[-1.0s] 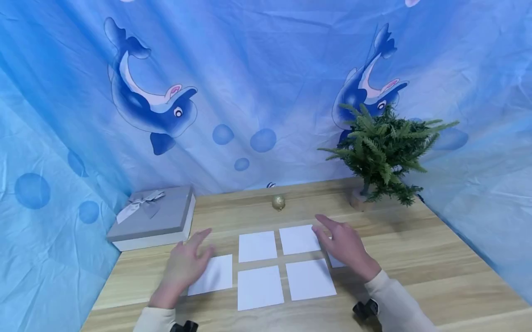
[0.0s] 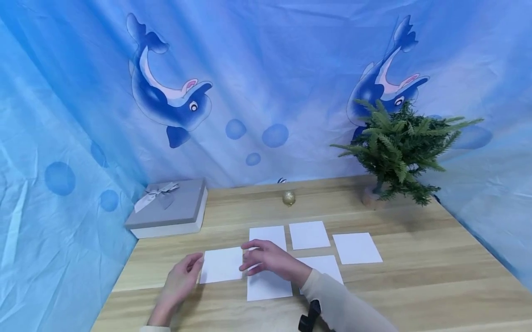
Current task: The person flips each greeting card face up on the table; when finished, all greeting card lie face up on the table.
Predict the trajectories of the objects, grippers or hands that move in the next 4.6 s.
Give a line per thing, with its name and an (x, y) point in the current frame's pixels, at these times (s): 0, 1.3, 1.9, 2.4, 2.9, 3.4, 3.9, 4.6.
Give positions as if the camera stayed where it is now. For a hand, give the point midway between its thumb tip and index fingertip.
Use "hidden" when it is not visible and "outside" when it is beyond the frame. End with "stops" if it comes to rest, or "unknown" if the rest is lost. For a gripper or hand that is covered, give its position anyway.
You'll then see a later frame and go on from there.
white greeting card with black calligraphy: (222, 265) (221, 248) (217, 253) (222, 258) stops
left hand: (194, 258) (190, 253) (188, 252) (191, 256) (216, 268) (221, 274) (220, 273) (241, 276)
right hand: (239, 255) (238, 251) (234, 259) (235, 269) (237, 276) (253, 240) (263, 294) (279, 270)

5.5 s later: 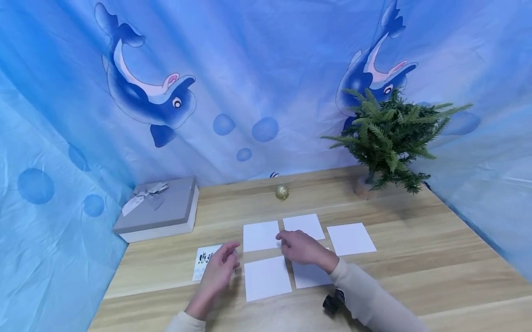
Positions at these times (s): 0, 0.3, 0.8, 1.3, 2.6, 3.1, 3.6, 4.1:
left hand: (232, 251) (238, 243) (235, 242) (233, 241) (230, 234) (236, 237) (246, 243) (254, 267)
right hand: (276, 246) (274, 246) (273, 238) (275, 233) (275, 227) (270, 232) (268, 236) (267, 243)

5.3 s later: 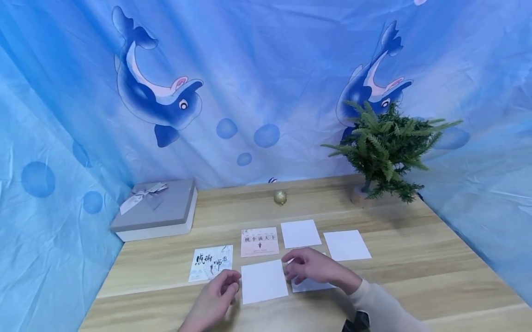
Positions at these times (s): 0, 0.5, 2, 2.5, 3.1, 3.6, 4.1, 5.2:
pink greeting card: (264, 281) (263, 281) (260, 272) (262, 270) (262, 275) stops
left hand: (235, 284) (235, 288) (224, 281) (227, 281) (232, 286) (228, 287) (227, 287) (224, 277)
right hand: (280, 267) (280, 275) (278, 272) (278, 273) (278, 272) (278, 273) (280, 281) (295, 259)

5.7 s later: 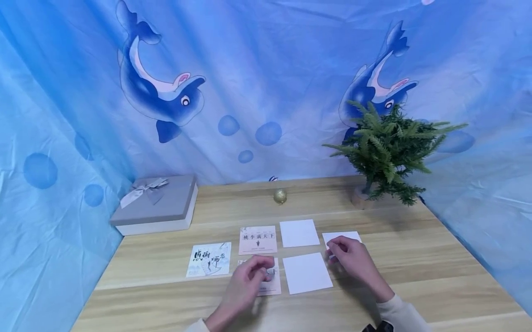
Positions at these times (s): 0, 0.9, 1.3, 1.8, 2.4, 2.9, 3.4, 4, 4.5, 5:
white greeting card with black calligraphy: (308, 273) (309, 271) (309, 268) (304, 257) (306, 255) (310, 269) (311, 273) stops
left hand: (264, 268) (285, 275) (279, 270) (275, 264) (275, 266) (284, 276) (290, 280) stops
right hand: (324, 248) (324, 259) (324, 259) (324, 257) (323, 252) (324, 259) (326, 264) stops

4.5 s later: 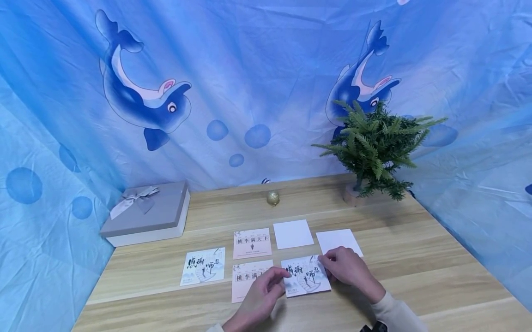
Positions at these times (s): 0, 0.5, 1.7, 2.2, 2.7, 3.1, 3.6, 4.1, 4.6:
pink greeting card: (293, 234) (293, 234) (294, 234) (293, 234) (294, 234) (294, 232) (291, 223) (294, 223) (293, 230)
left hand: (284, 284) (284, 285) (278, 236) (278, 239) (277, 239) (272, 234) (266, 227) (265, 226) (270, 231)
right hand: (319, 267) (317, 266) (306, 228) (307, 231) (306, 231) (307, 230) (306, 224) (308, 220) (309, 225)

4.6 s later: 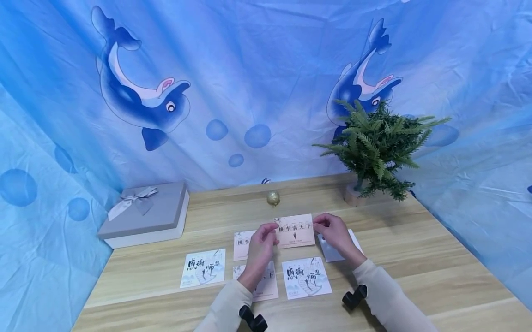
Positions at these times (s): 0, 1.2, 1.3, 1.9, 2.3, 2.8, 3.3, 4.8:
plain white greeting card: (340, 245) (340, 245) (340, 245) (340, 245) (340, 245) (340, 245) (341, 245) (340, 231)
left hand: (271, 232) (272, 236) (272, 236) (272, 237) (278, 240) (317, 239) (322, 245) (313, 237)
right hand: (311, 225) (310, 232) (310, 232) (309, 232) (323, 223) (356, 232) (353, 235) (355, 225)

